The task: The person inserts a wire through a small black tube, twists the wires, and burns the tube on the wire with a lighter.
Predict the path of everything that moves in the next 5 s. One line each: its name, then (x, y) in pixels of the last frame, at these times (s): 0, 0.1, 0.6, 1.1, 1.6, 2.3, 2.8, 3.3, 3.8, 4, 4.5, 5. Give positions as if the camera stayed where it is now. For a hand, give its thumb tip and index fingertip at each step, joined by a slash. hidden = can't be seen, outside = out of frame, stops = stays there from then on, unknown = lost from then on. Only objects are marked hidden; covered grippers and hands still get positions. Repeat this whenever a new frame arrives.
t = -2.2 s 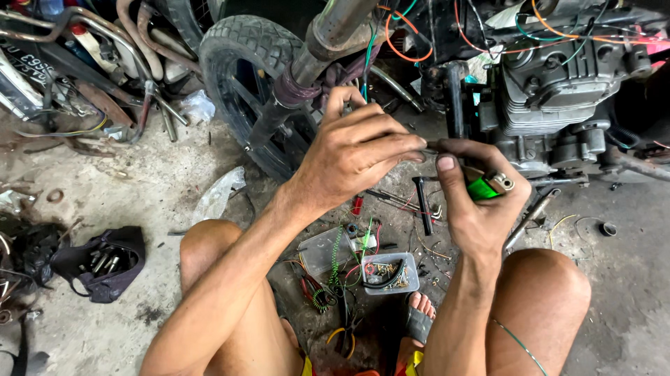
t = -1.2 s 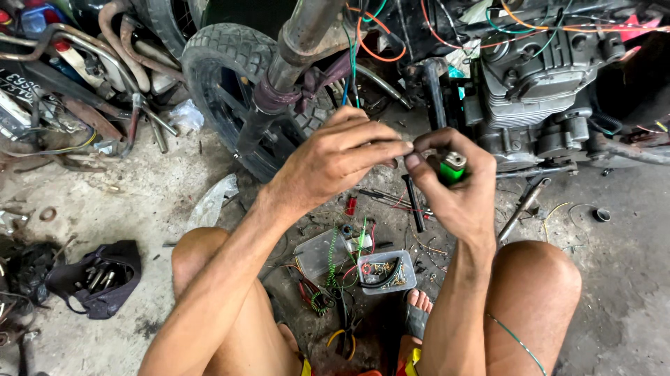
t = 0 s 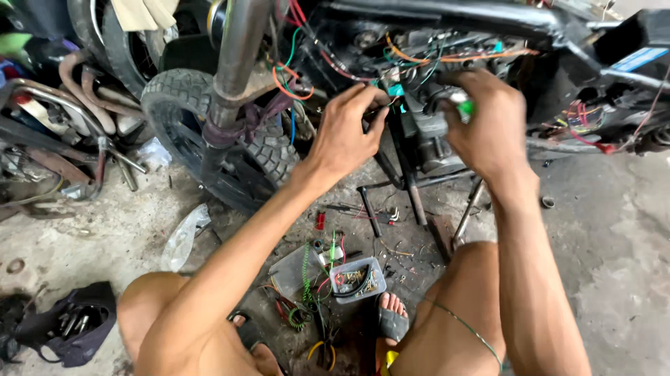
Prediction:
green lighter: (464, 107) (446, 95) (453, 91) (467, 81) (459, 86) (453, 85) (458, 75) (460, 71) (456, 68) (460, 69) (456, 78) (464, 69)
dark green wire: (429, 73) hidden hidden hidden (449, 44) (448, 41) (448, 39) hidden hidden hidden hidden hidden
left hand: (387, 112)/(390, 104) (393, 103)/(394, 95) (428, 78)/(418, 65) (424, 68)/(429, 63) (421, 70)/(418, 68) (417, 64)/(418, 60) (425, 71)/(429, 70) (416, 74)/(412, 75) (421, 79)/(416, 81) (417, 76)/(414, 78) (415, 73)/(418, 71) (392, 72)/(393, 9)
right hand: (443, 107)/(439, 86) (433, 97)/(426, 78) (431, 71)/(430, 66) (432, 65)/(435, 60) (428, 67)/(432, 62) (426, 67)/(428, 60) (437, 57)/(430, 61) (434, 65)/(429, 57) (426, 55)/(419, 60) (431, 65)/(424, 55) (424, 74)/(434, 57) (430, 56)/(440, 56)

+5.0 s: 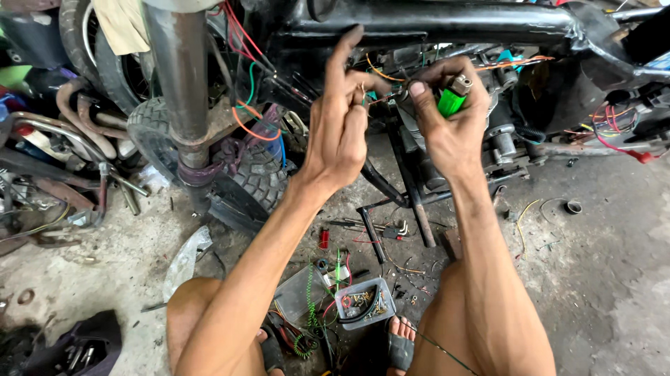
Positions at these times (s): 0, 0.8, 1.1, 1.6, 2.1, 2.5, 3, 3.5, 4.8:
green lighter: (453, 96) (454, 97) (455, 96) (454, 90) (453, 91) (450, 93) (451, 96) (452, 97) (432, 114)
green wire: (283, 129) (297, 116) (299, 113) (283, 111) (277, 116) stops
left hand: (363, 108)/(358, 34) (382, 101)/(380, 35) (386, 104)/(389, 38) (371, 100)/(390, 79) (380, 94)/(394, 80) (395, 87)/(378, 32) (390, 85)/(373, 65) (392, 87)/(390, 73) (383, 87)/(389, 64)
right hand: (411, 83)/(422, 82) (406, 83)/(421, 75) (401, 87)/(415, 75) (402, 84)/(424, 69) (396, 83)/(424, 67) (391, 88)/(419, 68) (399, 89)/(417, 69) (402, 84)/(417, 68) (396, 91)/(398, 96)

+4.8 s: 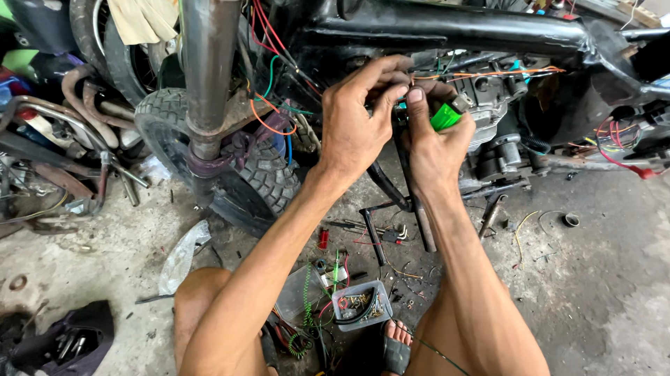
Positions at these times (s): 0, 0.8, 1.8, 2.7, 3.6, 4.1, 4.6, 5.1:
green lighter: (448, 115) (455, 107) (445, 115) (454, 106) (453, 102) (445, 123) (418, 118) (421, 124)
dark green wire: (448, 65) (427, 81) (438, 75) hidden hidden (439, 69) (434, 69) (434, 67)
left hand: (402, 85)/(410, 63) (393, 107)/(415, 49) (403, 103)/(410, 43) (402, 104)/(400, 36) (415, 102)/(406, 93) (392, 94)/(394, 84) (392, 111)/(403, 63) (391, 112)/(398, 71)
right hand: (414, 90)/(415, 96) (403, 94)/(434, 58) (407, 101)/(425, 89) (412, 97)/(422, 76) (405, 102)/(440, 77) (413, 97)/(412, 87) (419, 105)/(402, 86) (417, 94)/(405, 90)

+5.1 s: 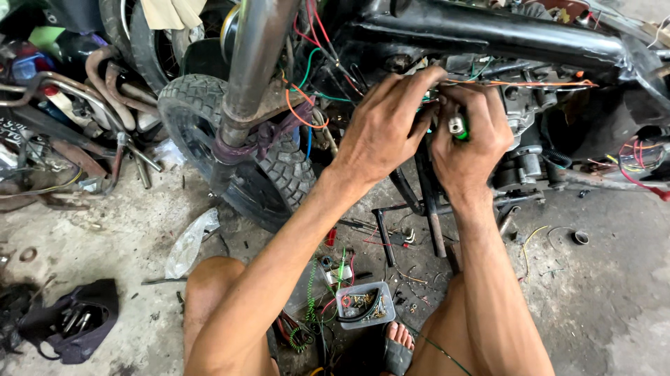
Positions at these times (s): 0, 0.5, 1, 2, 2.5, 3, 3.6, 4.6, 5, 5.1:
green lighter: (459, 127) (476, 121) (483, 120) (486, 107) (484, 108) (485, 107) (492, 108) (481, 104) stops
dark green wire: (478, 72) (481, 72) (468, 81) stops
left hand: (427, 113)/(443, 73) (429, 98)/(440, 80) (438, 92)/(442, 79) (439, 89)/(442, 78) (435, 91)/(439, 84) (432, 98)/(442, 79) (449, 87)/(441, 83) (427, 93)/(435, 93) (435, 103)/(433, 86) (434, 97)/(434, 88)
right hand: (458, 98)/(446, 93) (449, 92)/(456, 88) (452, 95)/(454, 99) (446, 93)/(449, 91) stops

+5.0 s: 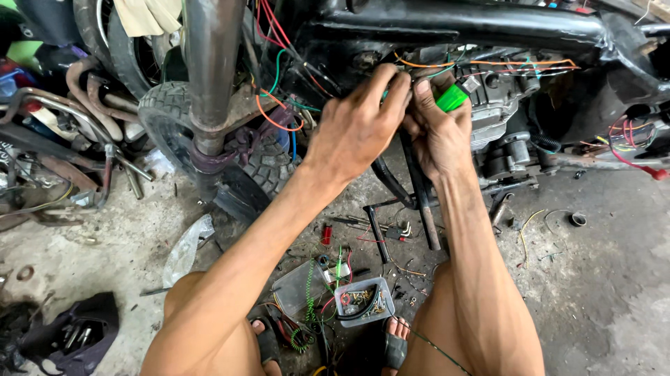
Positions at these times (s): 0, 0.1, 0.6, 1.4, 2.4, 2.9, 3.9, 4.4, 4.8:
dark green wire: (440, 72) (440, 72) (441, 72) (446, 72) (448, 74) (449, 72) (453, 75) (454, 76) (446, 77)
left hand: (406, 98)/(403, 81) (405, 92)/(404, 83) (403, 84)/(407, 91) (403, 96)/(409, 81) (408, 94)/(408, 88) (399, 88)/(403, 82) (408, 95)/(419, 76) (410, 89)/(410, 85) (419, 98)/(410, 102)
right hand: (417, 83)/(421, 80) (417, 84)/(419, 77) (416, 82)/(414, 87) (421, 80)/(424, 87) (424, 81)/(430, 88) (423, 81)/(424, 82) (425, 84)/(428, 87) (426, 83)/(428, 91) (421, 92)/(420, 97)

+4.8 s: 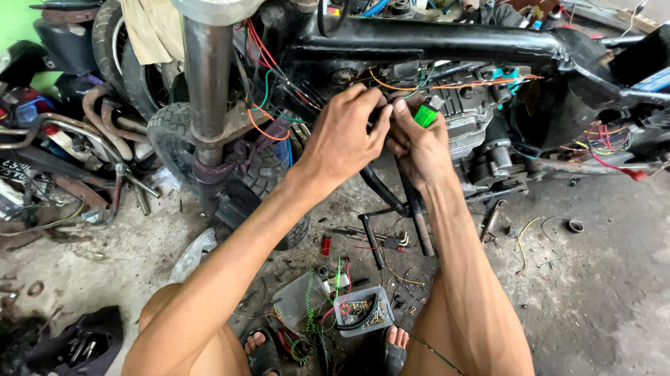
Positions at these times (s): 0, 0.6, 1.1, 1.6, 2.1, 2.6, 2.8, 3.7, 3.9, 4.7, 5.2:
green wire: (293, 120) (293, 116) (295, 118) (285, 114) (288, 121) (282, 111) hidden hidden hidden (285, 115) (293, 121)
left hand: (391, 107)/(385, 111) (379, 111)/(384, 98) (389, 102)/(391, 110) (378, 104)/(386, 89) (386, 95)/(383, 98) (387, 102)/(394, 97) (385, 99)/(378, 105) (384, 105)/(395, 95) (381, 98)/(382, 96) (385, 106)/(382, 99) (395, 102)/(380, 118)
right hand: (396, 102)/(396, 107) (400, 100)/(399, 107) (396, 100)/(395, 108) (398, 104)/(411, 113) (394, 104)/(400, 118) (399, 105)/(413, 114) (393, 107)/(406, 110) (396, 106)/(409, 117) (398, 105)/(409, 117) (396, 107)/(403, 116) (392, 107)/(395, 115)

